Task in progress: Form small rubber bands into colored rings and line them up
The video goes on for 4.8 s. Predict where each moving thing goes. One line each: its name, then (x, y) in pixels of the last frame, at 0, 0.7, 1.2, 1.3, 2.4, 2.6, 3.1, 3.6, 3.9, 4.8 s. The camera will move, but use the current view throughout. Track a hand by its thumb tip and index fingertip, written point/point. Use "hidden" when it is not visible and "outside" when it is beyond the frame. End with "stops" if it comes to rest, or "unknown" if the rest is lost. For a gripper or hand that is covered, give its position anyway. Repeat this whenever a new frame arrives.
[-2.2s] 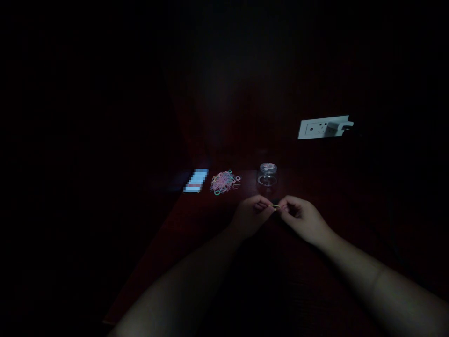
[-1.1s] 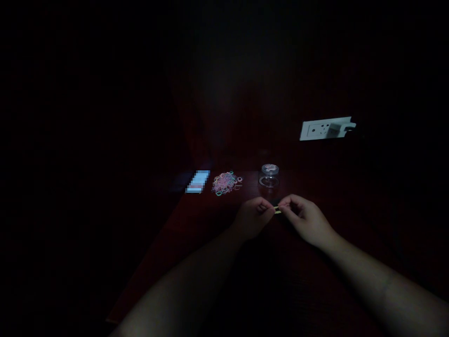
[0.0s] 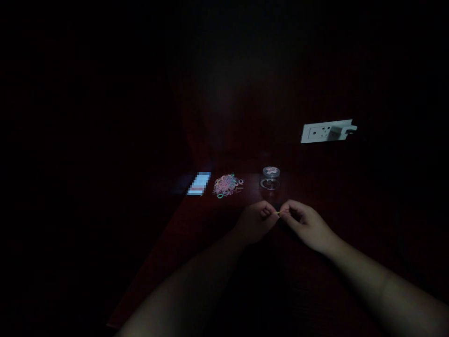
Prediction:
yellow rubber band: (279, 213) (280, 211) (280, 211) (280, 212) (278, 212) (277, 212) (265, 209) (252, 206) (249, 205) (252, 209)
left hand: (278, 216)/(276, 218) (278, 215)/(276, 217) (278, 214)/(276, 216) (278, 213)/(277, 215) (275, 211)/(276, 211) (273, 210)/(277, 211) (262, 207)/(264, 207) (252, 204)/(250, 206) stops

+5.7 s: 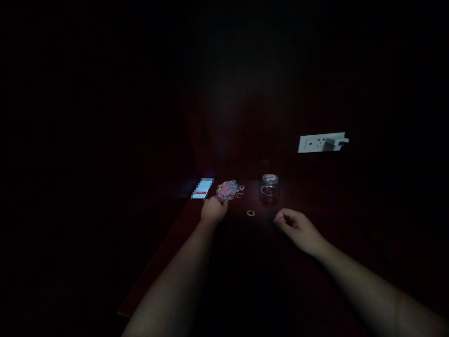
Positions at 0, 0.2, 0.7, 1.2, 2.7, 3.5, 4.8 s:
left hand: (227, 202)/(225, 206) (227, 196)/(228, 197) (273, 225)/(273, 216) (271, 224)/(268, 222) stops

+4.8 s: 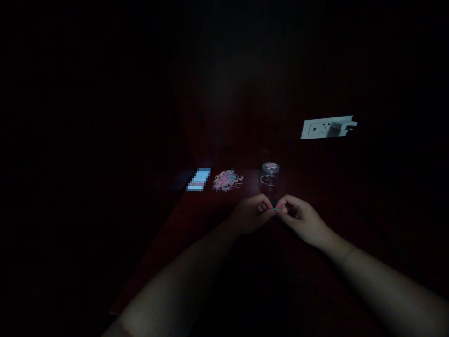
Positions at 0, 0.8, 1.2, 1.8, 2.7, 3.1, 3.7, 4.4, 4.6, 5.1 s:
right hand: (275, 212)/(279, 213) (274, 213)/(275, 207) (276, 210)/(276, 213) (277, 212)/(279, 212) (276, 208)/(276, 212) (275, 209)/(278, 214) (276, 207)/(280, 212) (277, 203)/(278, 206) (278, 204)/(278, 207) (275, 206)/(279, 211)

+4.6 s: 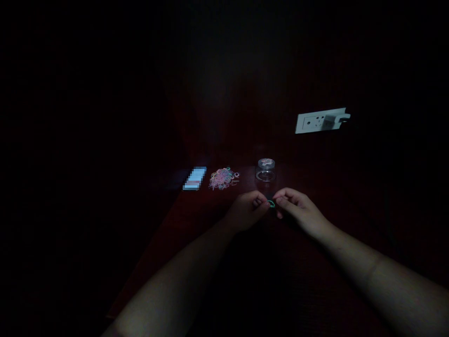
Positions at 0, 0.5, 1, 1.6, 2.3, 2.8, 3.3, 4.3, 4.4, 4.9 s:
left hand: (269, 205)/(267, 207) (272, 210)/(269, 210) (270, 205)/(270, 207) (242, 195)/(246, 188) (258, 215)/(253, 197) (243, 203)/(237, 187) (242, 196)/(239, 185) (233, 185)/(226, 172) (231, 185)/(225, 171) (222, 176)/(225, 174)
right hand: (274, 200)/(274, 203) (271, 201)/(276, 206) (272, 200)/(275, 205) (274, 196)/(275, 200) (265, 213)/(261, 197) (270, 209)/(269, 190) (314, 200)/(309, 195) (325, 197)/(320, 195) stops

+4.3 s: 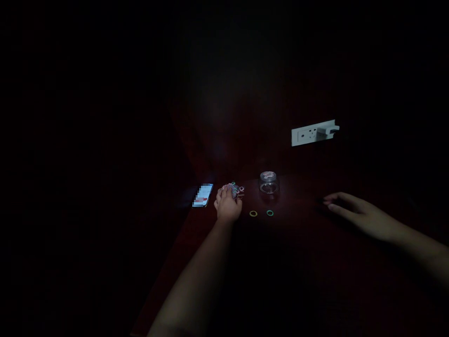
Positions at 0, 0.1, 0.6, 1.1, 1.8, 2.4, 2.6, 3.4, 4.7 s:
purple rubber band: hidden hidden hidden hidden (242, 191) (278, 210) stops
left hand: (239, 199)/(231, 187) (237, 198)/(230, 186) (228, 191)/(231, 189) (227, 188)/(227, 189) (245, 192)/(242, 192) (279, 214)/(273, 215) (280, 218)/(277, 217) (278, 212)/(274, 212) (281, 218)/(281, 207)
right hand: (327, 204)/(323, 202) (327, 204)/(323, 202) (328, 204)/(324, 203) (327, 204)/(325, 204) (314, 206)/(312, 205) (280, 211)/(280, 216) (282, 209)/(282, 212) (283, 220)/(277, 209) (284, 211)/(285, 212)

